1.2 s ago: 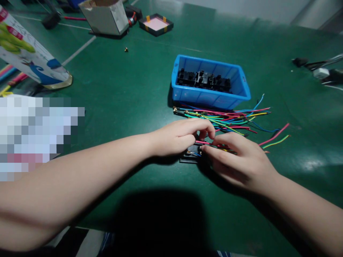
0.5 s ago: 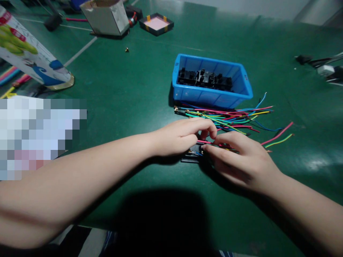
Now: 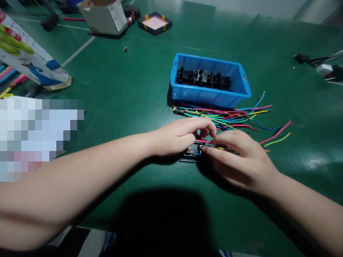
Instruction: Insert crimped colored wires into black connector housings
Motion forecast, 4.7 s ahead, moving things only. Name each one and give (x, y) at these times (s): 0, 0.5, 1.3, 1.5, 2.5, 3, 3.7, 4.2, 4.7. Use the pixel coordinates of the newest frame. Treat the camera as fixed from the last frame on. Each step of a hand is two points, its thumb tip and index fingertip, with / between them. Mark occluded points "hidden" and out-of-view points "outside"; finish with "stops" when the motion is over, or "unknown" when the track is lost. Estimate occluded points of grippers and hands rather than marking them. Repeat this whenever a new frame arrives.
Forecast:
black connector housing with attached wires: (192, 151) (193, 151) (198, 151) (198, 151) (200, 151) (197, 151) (195, 149) (257, 103) (252, 93)
left hand: (190, 142)/(212, 141) (192, 142)/(211, 142) (190, 151)/(217, 141) (191, 150)/(217, 140) (196, 151)/(218, 141) (191, 138)/(212, 134) (196, 118)/(201, 120) (187, 86)/(189, 84) (178, 79)/(182, 66)
right hand: (214, 158)/(203, 154) (214, 163)/(205, 158) (215, 159)/(204, 157) (216, 156)/(206, 155) (216, 156)/(206, 153) (214, 154)/(205, 146) (200, 159)/(204, 147) (280, 86)/(271, 101) (253, 83)/(256, 89)

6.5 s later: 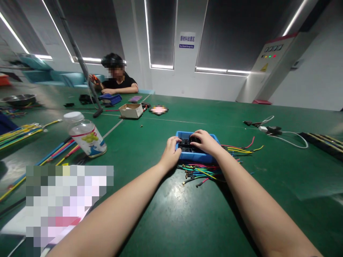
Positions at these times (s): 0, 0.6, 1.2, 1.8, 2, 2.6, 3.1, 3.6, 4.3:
square black connector housing: (194, 142) (207, 155) (192, 198) stops
right hand: (191, 143)/(190, 138) (199, 160)/(197, 152) (193, 158)/(197, 158) (218, 143)/(217, 143) (217, 143)/(215, 144) (216, 147)/(218, 146) (217, 147)/(221, 146) (221, 147)/(221, 147) (222, 144)/(221, 146)

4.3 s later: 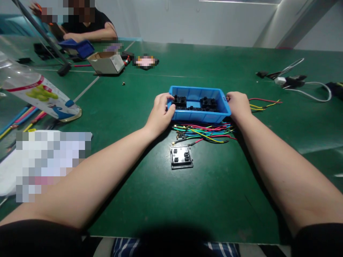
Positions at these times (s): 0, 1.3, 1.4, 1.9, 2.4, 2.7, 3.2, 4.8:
left hand: (174, 106)/(174, 100) (183, 122)/(179, 119) (182, 151)/(176, 142) (176, 161)/(171, 148) (174, 152)/(164, 137) (174, 149)/(166, 137) (171, 135)/(167, 128) (166, 123)/(160, 121)
right hand: (223, 100)/(222, 103) (226, 97)/(228, 102) (227, 96)/(230, 100) (225, 99)/(229, 105) (229, 102)/(233, 106) (229, 101)/(235, 104) (229, 102)/(233, 107) unknown

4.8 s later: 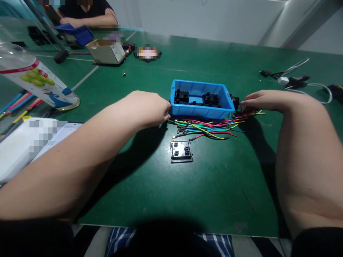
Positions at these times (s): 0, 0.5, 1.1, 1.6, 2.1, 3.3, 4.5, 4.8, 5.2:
bundle of colored crimped wires: (205, 127) (205, 127) (206, 126) (207, 124) (206, 125) (206, 125) (204, 121) stops
left hand: (168, 116)/(161, 114) (174, 105)/(162, 105) (169, 114)/(170, 115) (167, 114)/(169, 116) (166, 113)/(169, 116) (167, 117)/(169, 116) (174, 118)/(174, 118) (162, 117)/(154, 119) (174, 119)/(169, 120)

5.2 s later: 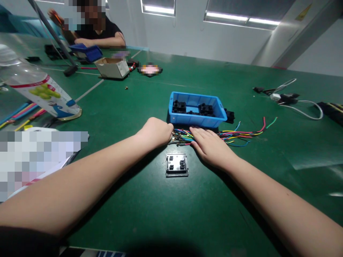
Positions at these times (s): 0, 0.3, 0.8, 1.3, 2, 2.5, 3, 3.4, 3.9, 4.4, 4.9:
blue crimped wire: hidden hidden hidden hidden hidden hidden hidden hidden (189, 130) (192, 120) (195, 119)
left hand: (171, 132)/(166, 132) (174, 133)/(169, 133) (168, 146)/(163, 141) (176, 144)/(165, 140) (175, 140)/(165, 140) (173, 139)/(165, 140) (172, 137)/(169, 137) (173, 138)/(171, 136) (172, 130)/(171, 129) (175, 104)/(176, 107) (174, 100)/(173, 103)
right hand: (192, 142)/(189, 129) (191, 142)/(189, 130) (196, 142)/(194, 142) (195, 142)/(192, 142) (194, 140)/(193, 141) (193, 144)/(192, 141) (200, 134)/(196, 131) (203, 139)/(196, 131) (197, 142)/(196, 141) (197, 136)/(197, 137) (200, 134)/(201, 139)

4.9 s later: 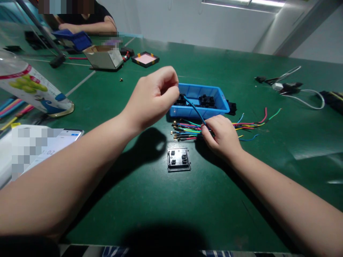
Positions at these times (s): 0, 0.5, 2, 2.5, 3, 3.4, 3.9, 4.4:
blue crimped wire: (197, 111) (197, 118) (188, 147) (188, 148) (194, 146) stops
left hand: (175, 90)/(174, 94) (184, 112)/(182, 115) (176, 151)/(174, 150) (171, 153)/(174, 155) (176, 153)/(177, 155) (185, 141)/(180, 143) (182, 142)/(176, 143) (182, 135)/(176, 135)
right hand: (202, 127)/(203, 132) (204, 127)/(204, 131) (192, 152)/(193, 154) (195, 150)/(195, 152) (206, 138)/(200, 133) (202, 138)/(197, 132) (203, 140)/(196, 133) (202, 142)/(193, 132)

